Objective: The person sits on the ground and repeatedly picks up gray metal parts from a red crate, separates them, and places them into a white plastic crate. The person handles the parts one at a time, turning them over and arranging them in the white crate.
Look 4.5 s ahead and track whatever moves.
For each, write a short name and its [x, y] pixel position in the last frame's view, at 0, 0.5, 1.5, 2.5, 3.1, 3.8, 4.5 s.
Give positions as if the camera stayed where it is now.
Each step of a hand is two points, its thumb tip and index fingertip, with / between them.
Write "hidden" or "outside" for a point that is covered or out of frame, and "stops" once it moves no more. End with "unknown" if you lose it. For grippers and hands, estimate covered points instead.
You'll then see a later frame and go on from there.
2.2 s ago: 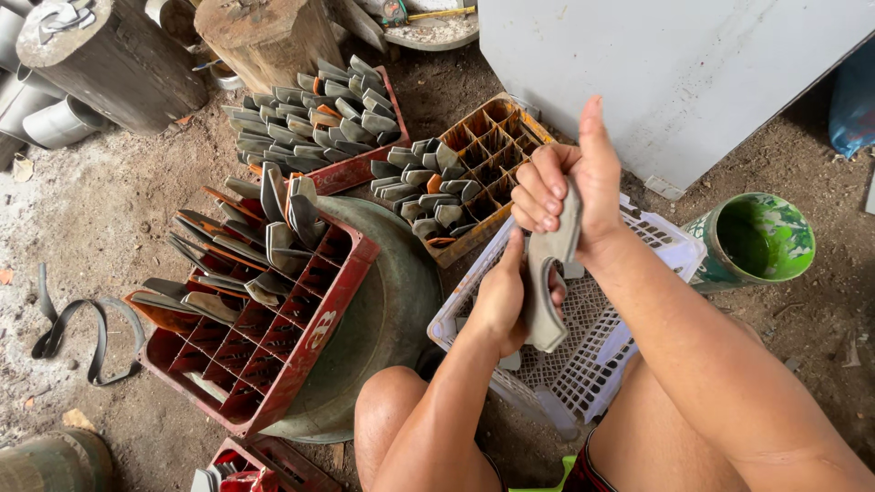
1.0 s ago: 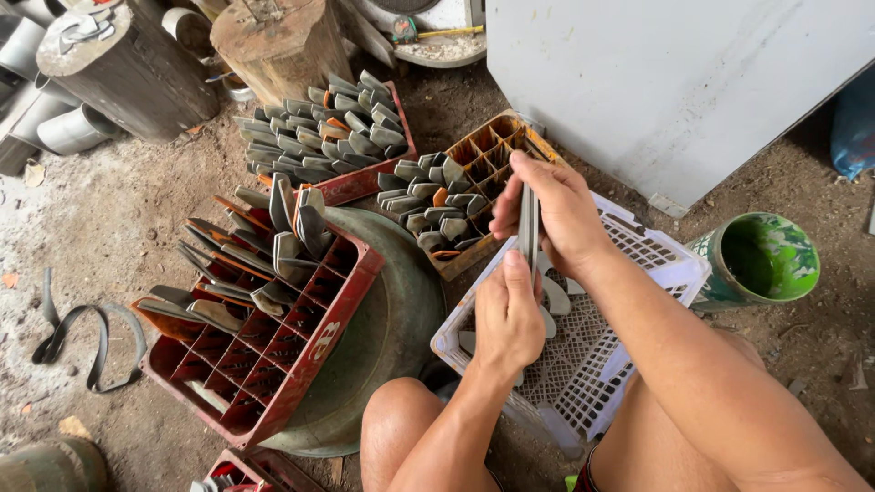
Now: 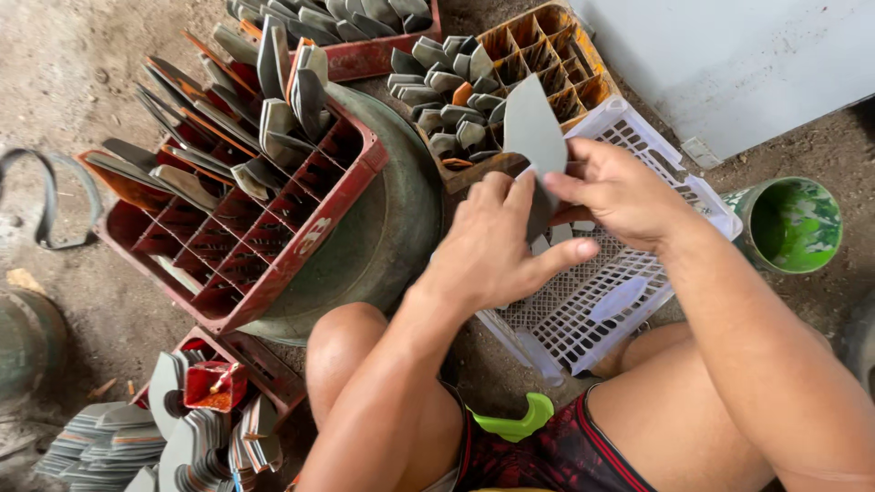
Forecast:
stack of gray hook-shaped plates: [533, 148] [528, 239] [521, 225] [528, 218] [536, 223] [540, 227] hidden
left hand: [585, 252]/[522, 184] [484, 217]/[455, 205] [489, 234]/[455, 212] [486, 243]/[451, 225] [479, 247]/[445, 228] [476, 249]/[440, 233] [466, 256]/[432, 233]
right hand: [547, 178]/[532, 167] [543, 247]/[547, 235] [518, 239]/[517, 233] [515, 237]/[519, 233] [495, 232]/[493, 213] [509, 245]/[504, 226] [502, 247]/[495, 228]

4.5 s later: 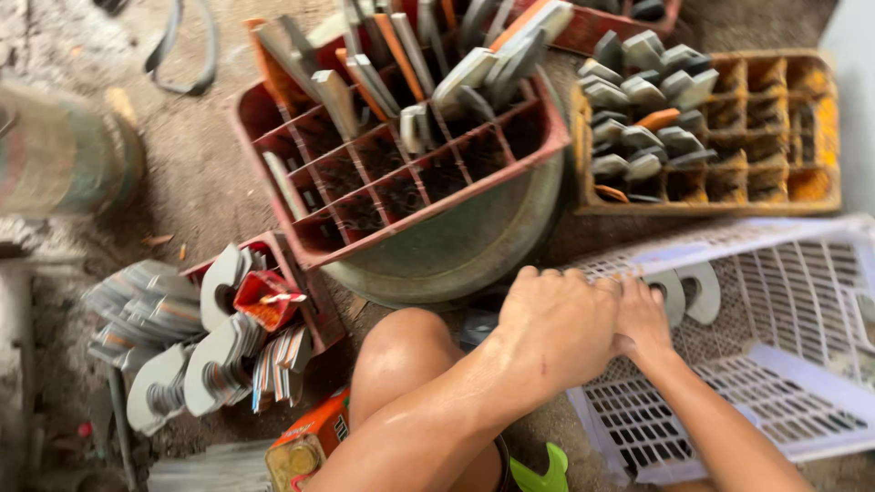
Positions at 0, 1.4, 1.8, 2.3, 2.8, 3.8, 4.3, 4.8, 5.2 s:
stack of gray hook-shaped plates, one stained: [416, 130] [430, 157] [441, 169] [620, 282] [755, 325] [835, 433] [811, 393] [818, 309] [777, 319]
left hand: [632, 348]/[596, 298] [567, 386]/[554, 363] [561, 330]/[531, 320] [507, 221]/[595, 295] [755, 325]/[748, 408] outside [855, 415]/[869, 446] [757, 306]/[751, 312] [766, 305]/[778, 311]
right hand: [604, 309]/[605, 286] [438, 188]/[416, 149] [443, 203]/[427, 175] [727, 297]/[732, 198] [798, 381]/outside outside outside outside outside

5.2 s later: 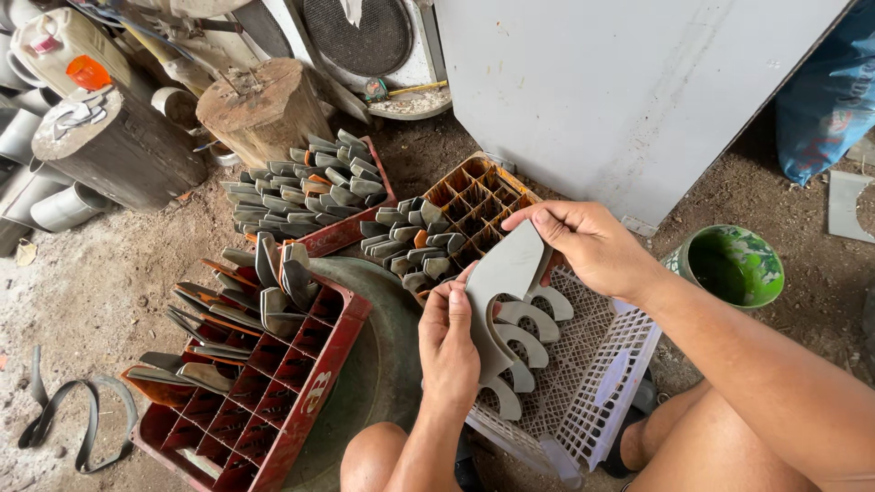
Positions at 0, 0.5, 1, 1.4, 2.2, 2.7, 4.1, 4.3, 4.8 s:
stack of gray hook-shaped plates, one stained: [498, 287] [498, 298] [507, 306] [514, 312] [508, 313] [513, 301] [511, 285] [512, 286] [524, 288]
left hand: [455, 288]/[473, 285] [478, 288]/[488, 293] [518, 319]/[517, 297] [519, 323]/[516, 295] [518, 324]/[505, 301] [520, 320]/[526, 307] [474, 290]/[519, 296] [460, 287]/[519, 320] [477, 292]/[534, 324]
right hand: [536, 214]/[507, 231] [516, 257]/[487, 214] [500, 302]/[479, 214] [507, 305]/[485, 222] [498, 286]/[482, 252] [505, 294]/[485, 216] [523, 274]/[488, 240] [548, 255]/[488, 235] [574, 159]/[544, 224]

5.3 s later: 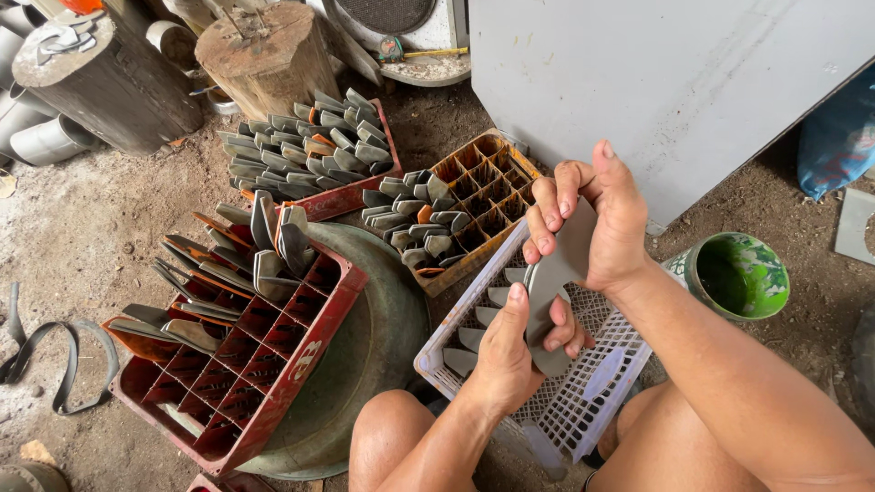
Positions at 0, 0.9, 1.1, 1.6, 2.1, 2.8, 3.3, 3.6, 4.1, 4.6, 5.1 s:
stack of gray hook-shaped plates, one stained: [554, 280] [518, 258] [518, 260] [543, 262] [552, 262] [531, 284] [510, 263] [509, 266] [525, 290] [504, 256] [513, 256]
left hand: [509, 283]/[558, 322] [531, 289]/[531, 297] [527, 292]/[532, 289] [553, 309]/[520, 287] [562, 292]/[534, 291] [550, 284]/[561, 305] [528, 275]/[521, 277] [486, 257]/[510, 266] [515, 272]/[533, 313] [455, 249]/[502, 276] [468, 254]/[510, 289]
right hand: [611, 143]/[579, 213] [521, 230]/[492, 194] [522, 231]/[494, 196] [540, 164]/[527, 208] [531, 158]/[535, 205] [516, 182]/[505, 205] [504, 168]/[504, 211] [526, 141]/[519, 187] [542, 147]/[532, 230] [561, 128]/[524, 198] [537, 141]/[530, 205]

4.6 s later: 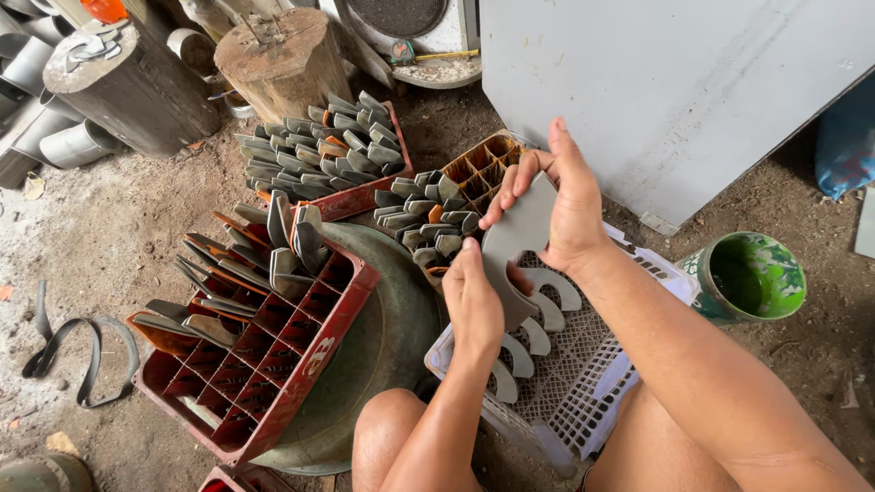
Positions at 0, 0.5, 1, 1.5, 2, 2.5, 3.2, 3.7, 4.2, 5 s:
stack of gray hook-shaped plates, one stained: [511, 249] [520, 249] [529, 261] [528, 255] [509, 257] [513, 279] [499, 239] [541, 243] [546, 305] [535, 285]
left hand: [463, 243]/[509, 269] [475, 248]/[517, 282] [481, 245]/[536, 294] [486, 245]/[530, 295] [494, 253]/[522, 284] [538, 287]/[530, 314] [484, 261]/[524, 253] [552, 301]/[543, 258] [478, 296]/[443, 300] [479, 300]/[444, 300]
right hand: [565, 120]/[530, 191] [541, 134]/[536, 198] [573, 128]/[545, 199] [547, 133]/[540, 201] [516, 153]/[507, 219] [499, 183]/[523, 225] [503, 265]/[488, 229] [531, 287]/[516, 245] [558, 322]/[563, 299] [529, 314]/[532, 293]

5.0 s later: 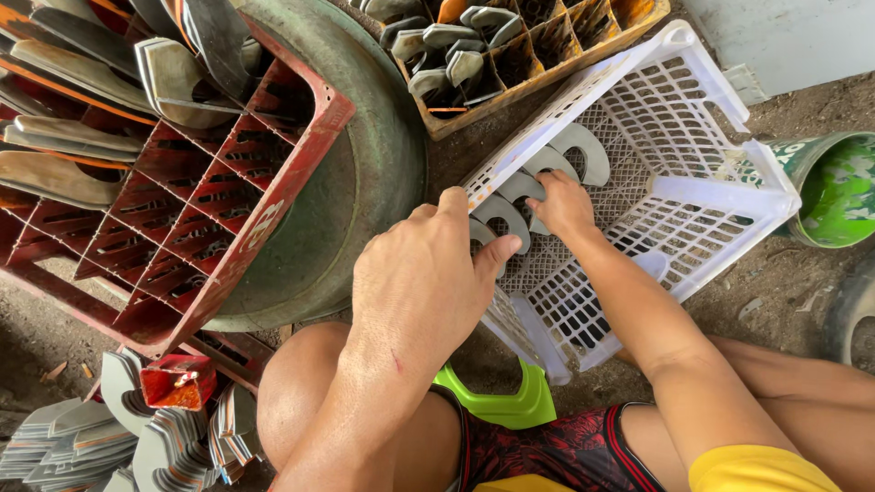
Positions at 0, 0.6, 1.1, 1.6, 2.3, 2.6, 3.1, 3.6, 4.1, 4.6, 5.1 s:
stack of gray hook-shaped plates, one stained: [545, 167] [561, 180] [561, 180] hidden hidden hidden hidden hidden hidden hidden hidden
stack of dark gray curved plates: [198, 112] [198, 112] [198, 112] [198, 112] [207, 132] [207, 57] [358, 224] [622, 239] [712, 258] [783, 261] [745, 217]
left hand: [513, 245]/[454, 231] [532, 260]/[472, 235] [524, 347]/[519, 314] [510, 346]/[509, 322] [516, 337]/[518, 317] [491, 328]/[479, 303] [233, 253]/[386, 234] [494, 269]/[630, 320] [661, 352]/[686, 378] [762, 427]/[706, 298] [666, 346]/[668, 285]
right hand: [530, 203]/[539, 176] [540, 212]/[560, 185] [331, 146]/[298, 79] [189, 129]/[147, 75] [239, 113]/[212, 95] [255, 40]/[260, 10] [383, 80]/outside [808, 84]/[860, 7] [857, 126]/outside outside [846, 209]/outside

